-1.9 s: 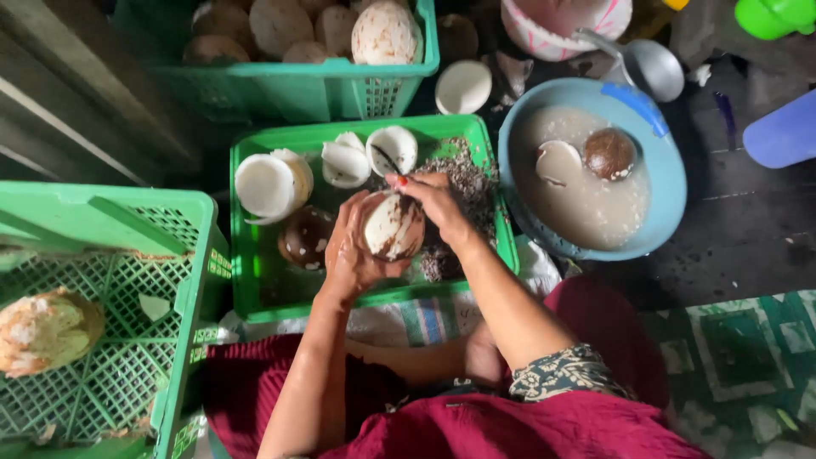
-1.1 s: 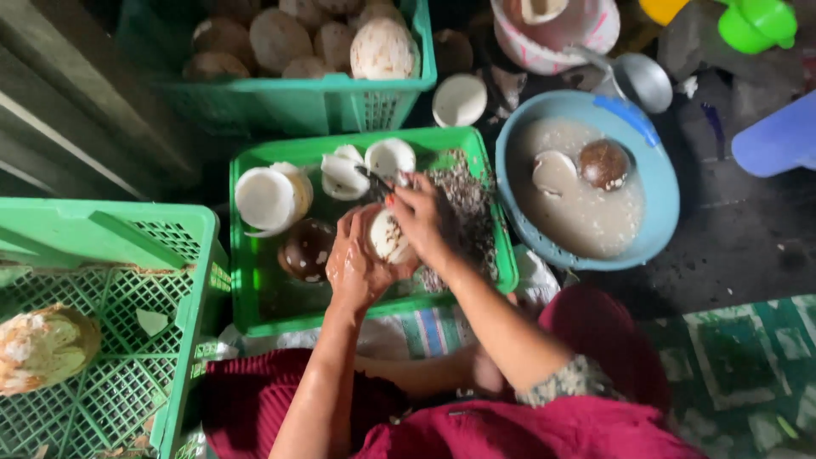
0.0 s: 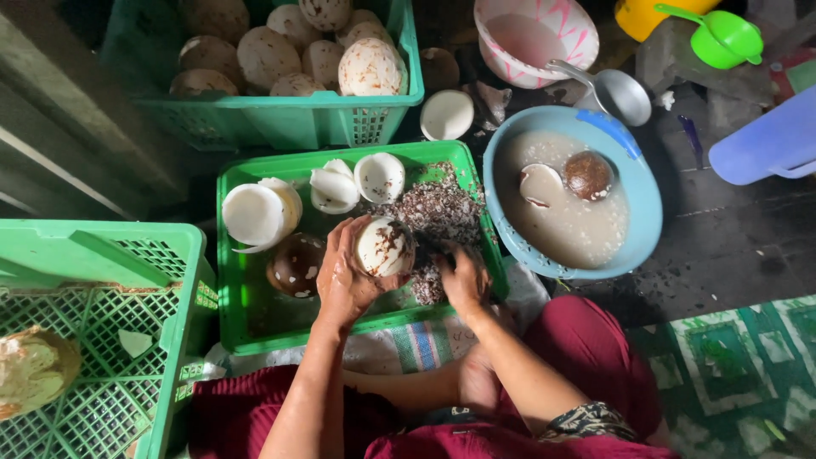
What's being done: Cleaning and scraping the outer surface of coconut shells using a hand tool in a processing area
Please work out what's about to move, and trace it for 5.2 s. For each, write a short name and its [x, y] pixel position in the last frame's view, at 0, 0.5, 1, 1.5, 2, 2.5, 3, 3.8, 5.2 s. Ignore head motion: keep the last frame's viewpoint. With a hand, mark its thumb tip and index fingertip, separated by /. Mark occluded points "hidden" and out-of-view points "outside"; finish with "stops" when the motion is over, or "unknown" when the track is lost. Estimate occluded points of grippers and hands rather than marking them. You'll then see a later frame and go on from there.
dark metal scraping tool: hidden hidden hidden hidden hidden hidden [357, 241] [360, 191] [353, 220]
left hand: [413, 279]/[369, 213] [413, 281]/[368, 214] [414, 279]/[367, 213] [415, 277]/[368, 211] [417, 278]/[371, 210] [415, 278]/[363, 205] [398, 257]/[364, 210] [405, 272]/[362, 212] [391, 263]/[361, 211]
right hand: [435, 258]/[441, 246] [419, 196]/[433, 194] [428, 256]/[428, 238] [423, 258]/[425, 244] [422, 261]/[422, 250] [424, 256]/[425, 247] [373, 250]/[361, 236] [374, 208]/[372, 208] [365, 234]/[367, 231]

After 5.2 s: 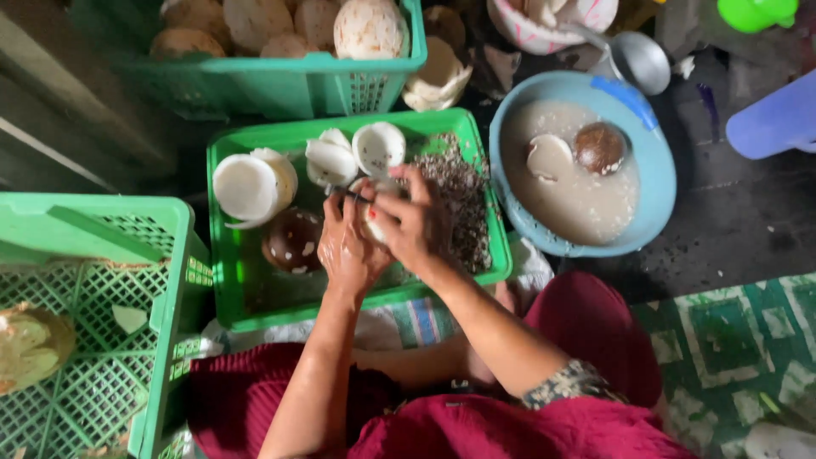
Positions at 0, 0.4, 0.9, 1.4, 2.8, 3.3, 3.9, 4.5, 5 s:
large partly peeled white coconut: [381, 217] [393, 216] [390, 221] [380, 218] [401, 237] [397, 245] [390, 240] [397, 235] [396, 237]
dark metal scraping tool: [356, 196] [387, 149] [383, 164] hidden hidden [409, 192] [411, 188] [414, 183] [403, 177]
left hand: [396, 242]/[364, 186] [415, 245]/[376, 183] [414, 258]/[375, 186] [409, 243]/[370, 192] [426, 265]/[391, 206] [406, 280]/[378, 201] [418, 268]/[384, 213] [431, 264]/[366, 199] [428, 266]/[381, 202]
right hand: [369, 210]/[371, 207] [390, 166]/[390, 165] [382, 178]/[386, 183] [381, 204]/[382, 210] [386, 203]/[404, 186] [410, 214]/[405, 213] [391, 224]/[388, 215] [415, 205]/[403, 198] [409, 204]/[404, 195]

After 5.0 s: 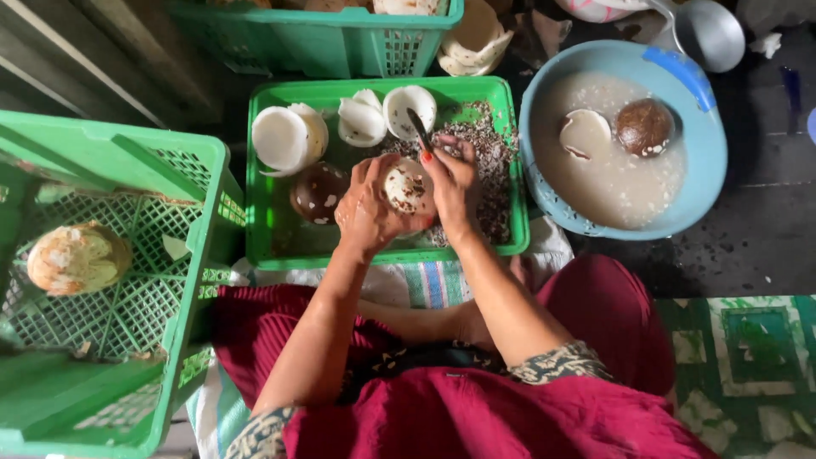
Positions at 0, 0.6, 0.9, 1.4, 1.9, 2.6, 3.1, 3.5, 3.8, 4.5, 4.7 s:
large partly peeled white coconut: [408, 190] [405, 194] [407, 182] [434, 189] [436, 184] [426, 194] [433, 187] [436, 194] stops
dark metal scraping tool: [420, 131] [424, 131] [427, 130] [471, 144] [457, 124] [467, 136] [451, 144] [474, 160] [457, 194] hidden hidden
left hand: [435, 221]/[397, 155] [428, 214]/[397, 157] [440, 197]/[378, 159] [437, 235]/[428, 146] [454, 221]/[426, 152] [434, 175]/[388, 186] [455, 227]/[421, 155] [443, 233]/[429, 151] [440, 232]/[426, 159] [441, 229]/[398, 165] [443, 231]/[406, 172]
right hand: [423, 159]/[420, 150] [409, 171]/[419, 151] [422, 154]/[416, 158] [469, 156]/[454, 158] [454, 143]/[448, 136] [460, 153]/[451, 147] [455, 150]/[446, 166] [472, 167]/[458, 182] [458, 212]/[459, 198] [457, 201]/[451, 156] [465, 212]/[458, 162]

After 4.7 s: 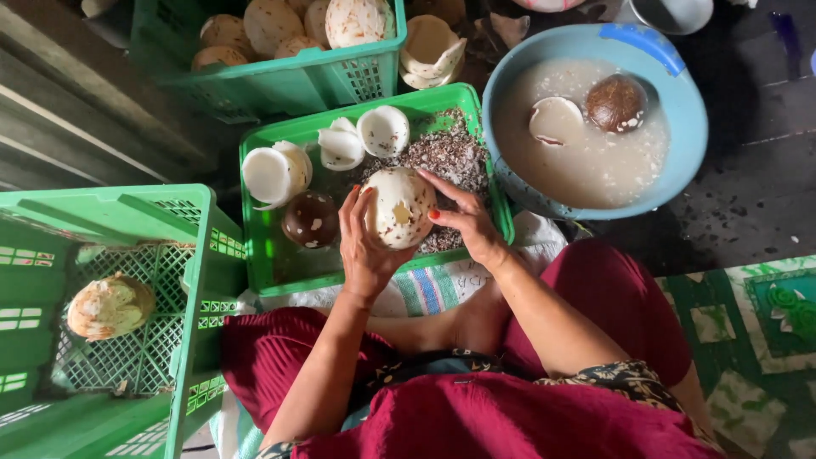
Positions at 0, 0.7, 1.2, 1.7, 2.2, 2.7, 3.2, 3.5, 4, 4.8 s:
large partly peeled white coconut: [396, 208] [493, 130] [525, 89] [546, 100] [497, 107] [485, 135] [378, 151] [311, 185] [304, 200] [288, 198]
broken coconut half with brown patches: [556, 121] [556, 121] [556, 121] [556, 121] [556, 121] [556, 121] [560, 131] [553, 132] [430, 119] [401, 128]
small brown coconut: [615, 103] [615, 103] [615, 103] [615, 103] [615, 103] [615, 103] [615, 103] [615, 103] [615, 103] [605, 121]
left hand: [420, 240]/[371, 190] [489, 130]/[456, 85] [557, 97]/[512, 33] [507, 86]/[495, 75] [508, 118]/[529, 78] [492, 75]/[532, 69] [335, 132]/[369, 135] [259, 180]/[298, 170] [249, 203]/[287, 180] [238, 201]/[279, 177]
right hand: [428, 219]/[418, 172] [555, 90]/[534, 90] [552, 147]/[556, 138] [541, 107]/[590, 61] [542, 104]/[568, 54] [527, 114]/[529, 75] [543, 153]/[536, 138] [567, 127]/[570, 122] [455, 121]/[456, 104] [597, 115]/[646, 82]

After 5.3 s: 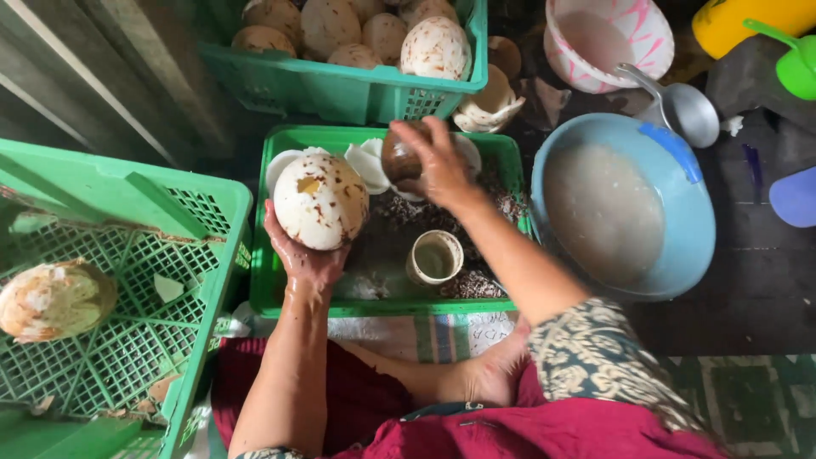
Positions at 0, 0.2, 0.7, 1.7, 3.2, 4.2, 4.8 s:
large partly peeled white coconut: [320, 200] [318, 207] [335, 207] [329, 204] [331, 205] [324, 203] [337, 205]
small brown coconut: [407, 156] [407, 175] stops
light blue plastic basin: [622, 207] [622, 207] [622, 207] [622, 202] [557, 138] stops
left hand: [254, 200]/[300, 180] [255, 202]/[303, 181] [271, 193]/[321, 181] [277, 207]/[305, 185] [274, 206]/[312, 184] [265, 196]/[306, 182] [276, 197]/[322, 185]
right hand: [402, 180]/[398, 125] [476, 143]/[487, 113] [583, 220]/[589, 220] [661, 258]/[651, 277] [563, 203]/[592, 182] [485, 264]/[485, 255] [464, 261]/[459, 256]

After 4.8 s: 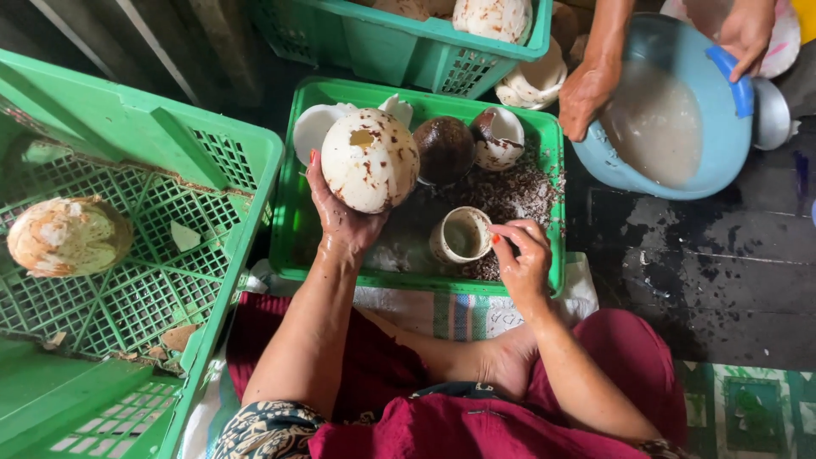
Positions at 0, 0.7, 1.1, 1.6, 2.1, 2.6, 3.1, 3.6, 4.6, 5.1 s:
large partly peeled white coconut: [370, 161] [422, 192] [431, 191] [430, 182] [429, 183] [434, 186] stops
left hand: [306, 144]/[355, 137] [367, 160]/[414, 161] [383, 156]/[417, 162] [381, 149]/[417, 155] [381, 150]/[415, 156] [390, 151]/[407, 157] [393, 151]/[403, 161] [397, 151]/[403, 163] [394, 153]/[400, 159] [392, 152]/[403, 156]
right hand: [493, 237]/[489, 231] [517, 265]/[517, 245] [510, 242]/[521, 235] [501, 249]/[512, 236] stops

